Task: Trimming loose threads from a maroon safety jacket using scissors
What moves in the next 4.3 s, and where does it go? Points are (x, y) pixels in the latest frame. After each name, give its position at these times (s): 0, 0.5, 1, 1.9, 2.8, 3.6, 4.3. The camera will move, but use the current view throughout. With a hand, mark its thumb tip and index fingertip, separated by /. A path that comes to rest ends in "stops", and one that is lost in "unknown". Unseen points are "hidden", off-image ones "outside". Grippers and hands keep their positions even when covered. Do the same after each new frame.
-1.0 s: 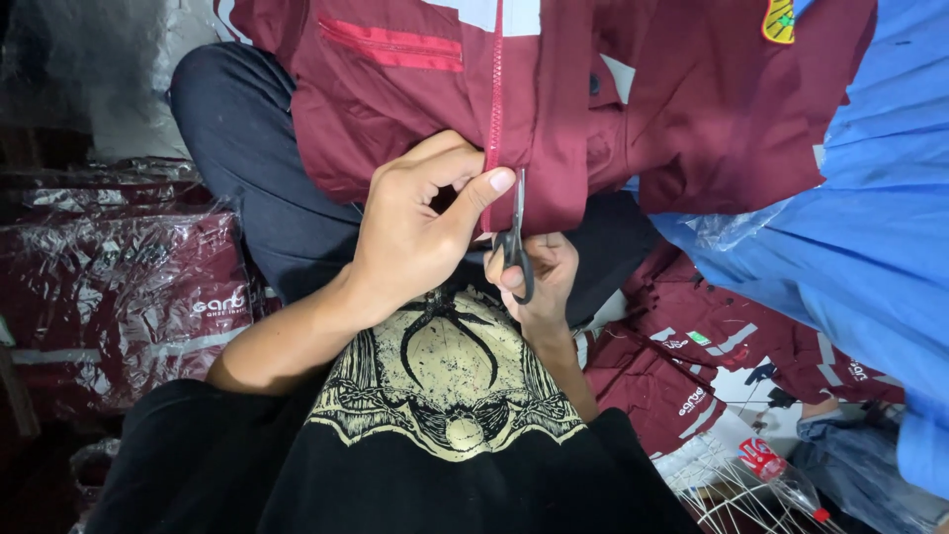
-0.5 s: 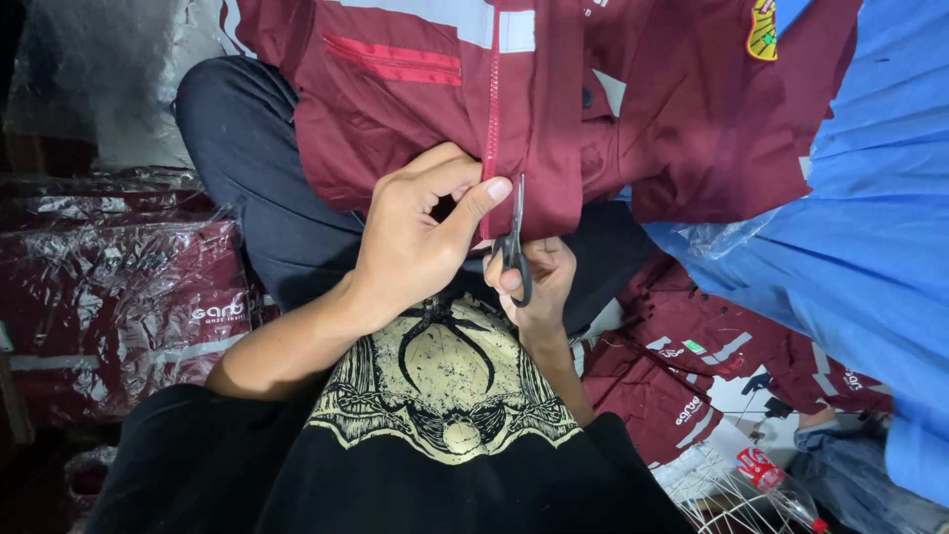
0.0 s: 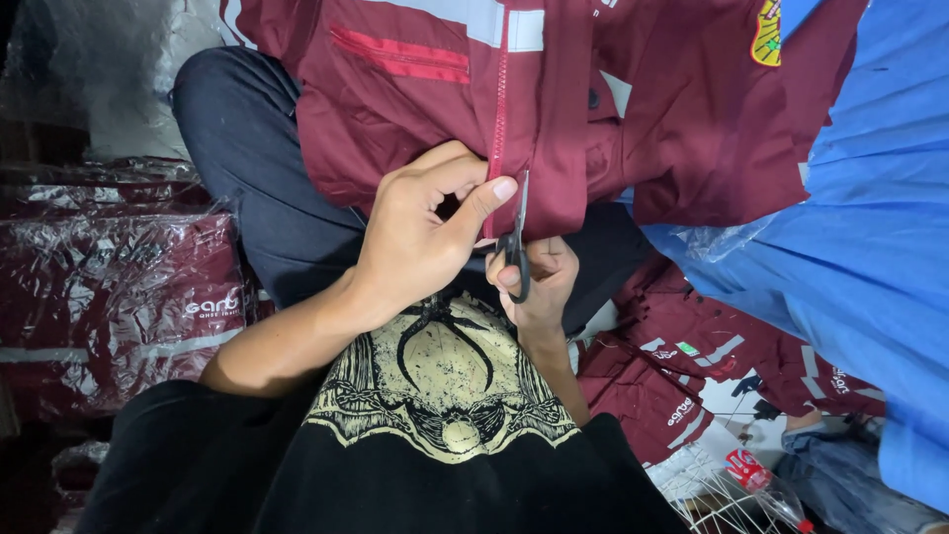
left hand: (505, 181)/(486, 212) (502, 168)/(495, 184) (506, 173)/(501, 193) (501, 156)/(496, 161) (505, 166)/(504, 181) (506, 166)/(501, 187) (506, 168)/(499, 188)
right hand: (501, 272)/(543, 271) (498, 276)/(534, 273) (496, 270)/(533, 278) (496, 265)/(529, 281) (497, 269)/(534, 287) (498, 269)/(544, 285) (505, 276)/(552, 290)

